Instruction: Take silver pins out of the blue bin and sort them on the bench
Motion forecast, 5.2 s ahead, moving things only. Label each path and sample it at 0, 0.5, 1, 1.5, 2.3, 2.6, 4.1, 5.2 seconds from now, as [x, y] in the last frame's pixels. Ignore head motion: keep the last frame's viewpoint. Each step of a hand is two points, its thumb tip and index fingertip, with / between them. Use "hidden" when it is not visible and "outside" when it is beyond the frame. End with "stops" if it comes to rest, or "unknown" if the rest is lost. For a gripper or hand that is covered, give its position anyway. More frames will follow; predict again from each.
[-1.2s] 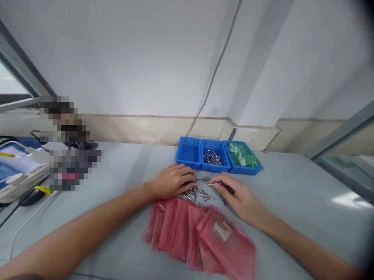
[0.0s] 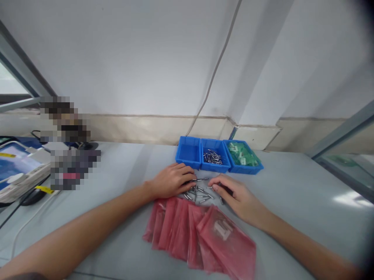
silver pin: [212, 185] [217, 179] [218, 179] [218, 179] stops
right hand: [214, 184]/[209, 187] [218, 181]/[210, 181] [219, 180]/[212, 182] [218, 180]/[212, 179] [218, 181]/[212, 180] [217, 180]/[212, 180] [221, 177]/[216, 175] [219, 178]/[212, 176]

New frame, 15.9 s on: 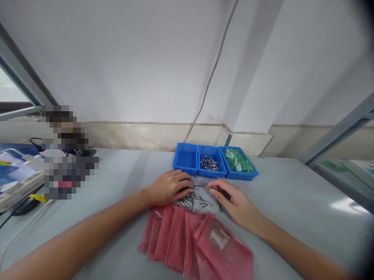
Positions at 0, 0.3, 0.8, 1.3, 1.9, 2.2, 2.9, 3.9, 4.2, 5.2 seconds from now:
right hand: [211, 189]/[206, 189] [211, 189]/[206, 190] [211, 190]/[206, 190] [210, 189]/[206, 191] [211, 190]/[206, 191] [211, 190]/[206, 190] [210, 191]/[206, 191] [209, 192]/[205, 195] [210, 191]/[206, 194] [209, 192]/[208, 196]

